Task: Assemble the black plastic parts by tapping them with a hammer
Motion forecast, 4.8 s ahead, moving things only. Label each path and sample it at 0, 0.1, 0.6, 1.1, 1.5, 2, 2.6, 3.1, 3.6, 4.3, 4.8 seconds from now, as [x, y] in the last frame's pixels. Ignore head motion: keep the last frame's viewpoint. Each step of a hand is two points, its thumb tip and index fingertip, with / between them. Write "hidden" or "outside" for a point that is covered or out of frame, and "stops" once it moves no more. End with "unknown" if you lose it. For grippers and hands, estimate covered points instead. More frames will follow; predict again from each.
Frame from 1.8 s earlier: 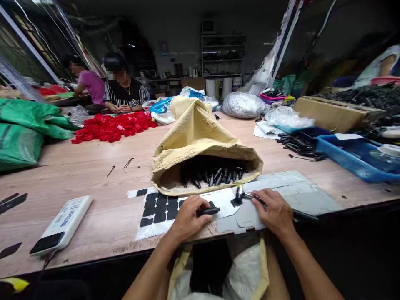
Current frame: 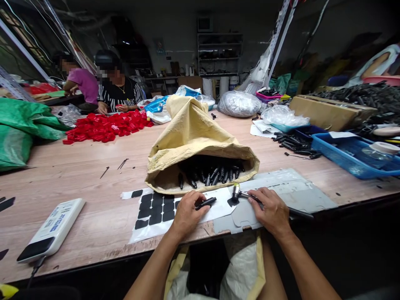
small mallet with black handle: [254, 198] [255, 198] [231, 207] [233, 204] [242, 201] [253, 197] [254, 197] [254, 197] [254, 198] [254, 198] [237, 207]
black plastic part: [206, 203] [206, 202] [205, 205] [207, 204] [206, 204] [206, 203] [217, 228] hidden hidden hidden hidden
black plastic part: [181, 180] [181, 180] [181, 180] [181, 180] [181, 180] [181, 180] [181, 180] [181, 180] [180, 179] [207, 206] [206, 207]
left hand: [207, 206]/[207, 202] [207, 207]/[207, 202] [207, 209]/[207, 203] [207, 209]/[208, 204] [206, 209]/[207, 204] [208, 204]/[208, 204] [217, 227]/[217, 229] [206, 214]/[205, 201] [181, 181]/[178, 181] [207, 210]/[208, 205] [204, 211]/[206, 206]
right hand: [252, 197]/[249, 193] [253, 197]/[249, 193] [230, 207]/[222, 197] [233, 206]/[224, 195] [240, 200]/[235, 192] [251, 196]/[247, 191] [250, 196]/[248, 192] [251, 196]/[248, 192] [250, 196]/[247, 191] [250, 196]/[248, 191] [238, 205]/[231, 195]

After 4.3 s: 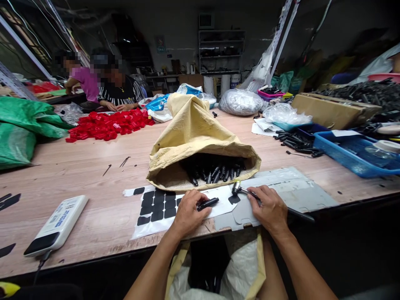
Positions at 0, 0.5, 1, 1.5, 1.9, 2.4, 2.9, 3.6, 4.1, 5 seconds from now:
small mallet with black handle: [254, 196] [238, 205] [230, 208] [244, 200] [254, 197] stops
black plastic part: hidden hidden hidden hidden hidden hidden hidden hidden [192, 182] [205, 204]
left hand: [207, 208]/[209, 202] [205, 208]/[207, 203] [206, 208]/[207, 204] [205, 208]/[207, 203] [207, 204]/[208, 203] [206, 200]/[208, 205] [205, 196]/[202, 209] [216, 217]/[217, 218] [191, 185]/[193, 182] [207, 207]/[206, 203]
right hand: [251, 194]/[248, 189] [238, 203]/[231, 193] [231, 208]/[219, 198] [242, 198]/[236, 190] [251, 195]/[248, 191] stops

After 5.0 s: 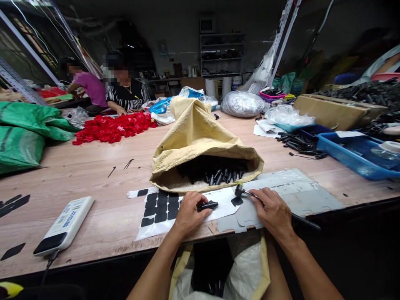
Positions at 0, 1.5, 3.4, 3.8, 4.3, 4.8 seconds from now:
small mallet with black handle: [258, 198] [257, 198] [258, 197] [257, 198] [257, 198] [231, 207]
black plastic part: hidden hidden hidden [206, 196] [209, 205] [208, 205]
left hand: [210, 209]/[208, 205] [206, 198]/[203, 211] [182, 172]/[179, 173] [206, 200]/[207, 196] [209, 208]/[210, 204] [210, 209]/[210, 208]
right hand: [255, 197]/[250, 191] [253, 196]/[249, 191] [254, 196]/[251, 192] [254, 196]/[251, 191] [254, 196]/[249, 190] [229, 209]/[218, 199]

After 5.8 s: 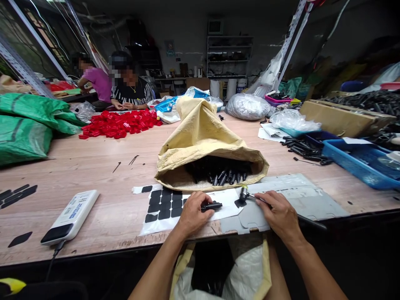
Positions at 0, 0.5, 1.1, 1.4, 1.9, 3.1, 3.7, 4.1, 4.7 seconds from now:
small mallet with black handle: [262, 202] [262, 201] [262, 201] [262, 200] [262, 201] [242, 209] [240, 206] [254, 202] [265, 196]
black plastic part: [212, 206] [212, 208] [225, 261] hidden hidden hidden hidden hidden hidden
left hand: [210, 210]/[212, 205] [210, 211]/[212, 207] [223, 276]/[229, 261] [208, 192]/[208, 190] [195, 178]/[192, 179] [210, 210]/[212, 205] [211, 211]/[212, 205] [211, 210]/[211, 205] [218, 214]/[217, 215]
right hand: [259, 199]/[255, 195] [259, 199]/[256, 195] [259, 199]/[256, 195] [259, 199]/[256, 195] [258, 199]/[255, 195] [241, 209]/[232, 198] [237, 207]/[228, 196] [251, 200]/[246, 193] [261, 195]/[258, 190]

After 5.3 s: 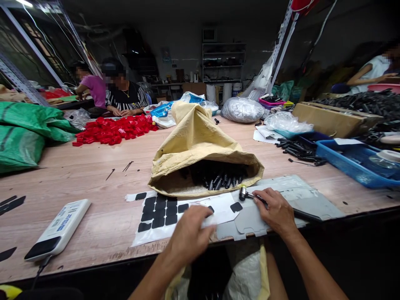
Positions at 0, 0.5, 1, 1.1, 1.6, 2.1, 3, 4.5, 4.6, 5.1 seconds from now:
small mallet with black handle: [261, 200] [261, 200] [260, 199] [260, 199] [260, 199] [260, 200] [261, 200] [261, 198] [257, 203] [228, 220]
left hand: [213, 224]/[214, 216] [193, 125]/[187, 120] [193, 130]/[182, 119] [193, 133]/[186, 131] [197, 149]/[194, 150] [195, 158]/[191, 159] [187, 164]/[189, 169] [203, 218]/[203, 214] stops
right hand: [257, 198]/[254, 194] [257, 199]/[254, 194] [257, 199]/[254, 194] [256, 198]/[254, 194] [256, 199]/[254, 194] [256, 198]/[254, 194] [257, 199]/[254, 194] [257, 197]/[253, 192] [251, 201]/[246, 196] [226, 219]/[217, 207]

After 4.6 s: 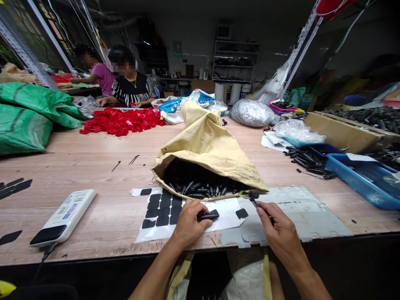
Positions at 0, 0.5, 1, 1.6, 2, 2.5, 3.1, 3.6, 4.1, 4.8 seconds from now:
small mallet with black handle: [265, 212] [236, 226] [236, 224] [260, 215] [261, 215] [260, 215] [260, 214] [259, 214] [259, 215] [262, 215]
black plastic part: [208, 216] [208, 216] [209, 216] [209, 214] [210, 212] [232, 265] hidden hidden hidden hidden
black plastic part: hidden hidden hidden hidden hidden hidden hidden [187, 188] [188, 188] [215, 215]
left hand: [209, 220]/[209, 216] [208, 221]/[211, 216] [209, 220]/[211, 216] [210, 217]/[212, 215] [210, 214]/[212, 215] [230, 266]/[234, 266] [229, 250]/[230, 255] [187, 191]/[187, 188] [186, 191]/[186, 188] [212, 221]/[212, 216]
right hand: [259, 209]/[254, 203] [233, 225]/[224, 212] [235, 226]/[224, 210] [257, 212]/[252, 205] [256, 211]/[253, 205] [256, 212]/[253, 205] [256, 211]/[253, 205] [256, 212]/[253, 206] [256, 212]/[253, 205] [259, 211]/[254, 202]

